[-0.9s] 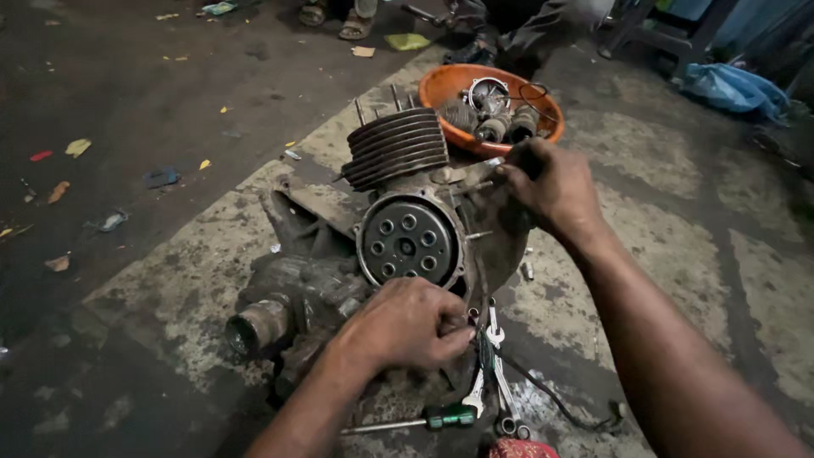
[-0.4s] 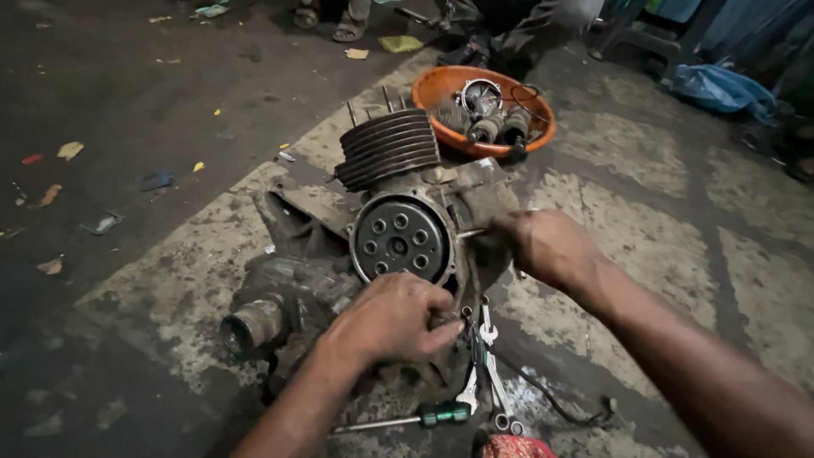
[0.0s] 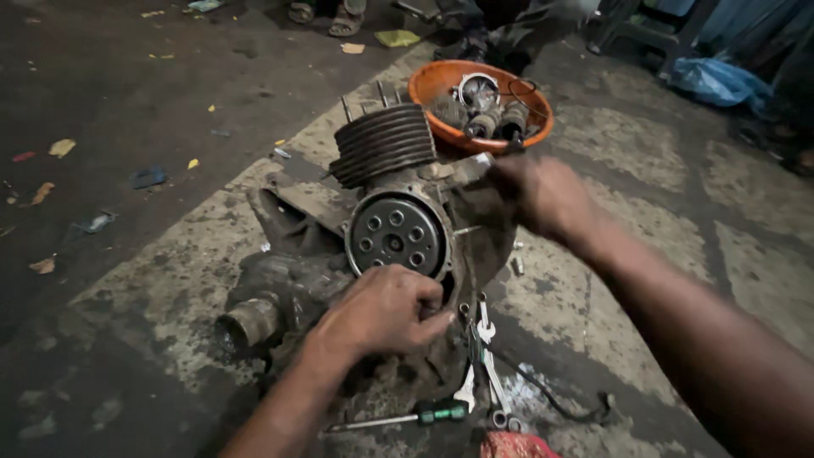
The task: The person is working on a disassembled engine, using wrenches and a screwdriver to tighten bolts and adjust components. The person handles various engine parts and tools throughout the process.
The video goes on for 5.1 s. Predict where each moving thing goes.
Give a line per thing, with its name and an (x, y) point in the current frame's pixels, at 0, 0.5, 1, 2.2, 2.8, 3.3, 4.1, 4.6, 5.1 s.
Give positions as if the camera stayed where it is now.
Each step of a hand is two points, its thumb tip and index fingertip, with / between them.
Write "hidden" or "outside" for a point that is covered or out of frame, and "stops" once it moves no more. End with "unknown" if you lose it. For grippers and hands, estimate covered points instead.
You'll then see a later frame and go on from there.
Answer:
left hand: (450, 318)/(431, 309) (450, 315)/(430, 305) (446, 315)/(431, 303) (446, 311)/(434, 299) (444, 303)/(435, 288) (442, 307)/(431, 298) (442, 308)/(430, 297) (445, 305)/(431, 292) (441, 303)/(429, 288)
right hand: (498, 194)/(494, 179) (484, 204)/(498, 189) (491, 214)/(483, 198) (491, 214)/(465, 176) (478, 248)/(458, 226) (519, 241)/(498, 219) (510, 264)/(484, 253) (474, 215)/(454, 206) (473, 237)/(456, 201)

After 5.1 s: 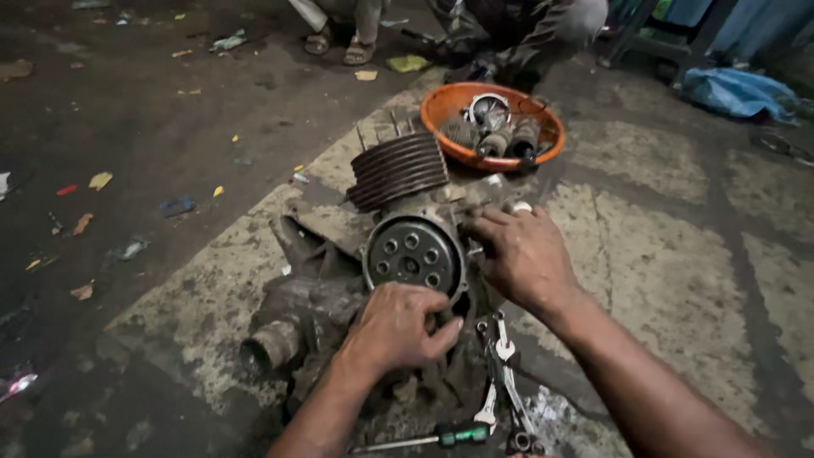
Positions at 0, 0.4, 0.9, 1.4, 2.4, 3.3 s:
left hand: (456, 323)/(443, 308) (454, 323)/(441, 315) (451, 329)/(442, 322) (456, 314)/(432, 309) (446, 319)/(423, 317) (448, 309)/(427, 313)
right hand: (484, 256)/(466, 222) (504, 306)/(491, 291) (514, 408)/(493, 353) (499, 322)/(501, 303) (486, 292)/(488, 285) (479, 276)/(478, 270)

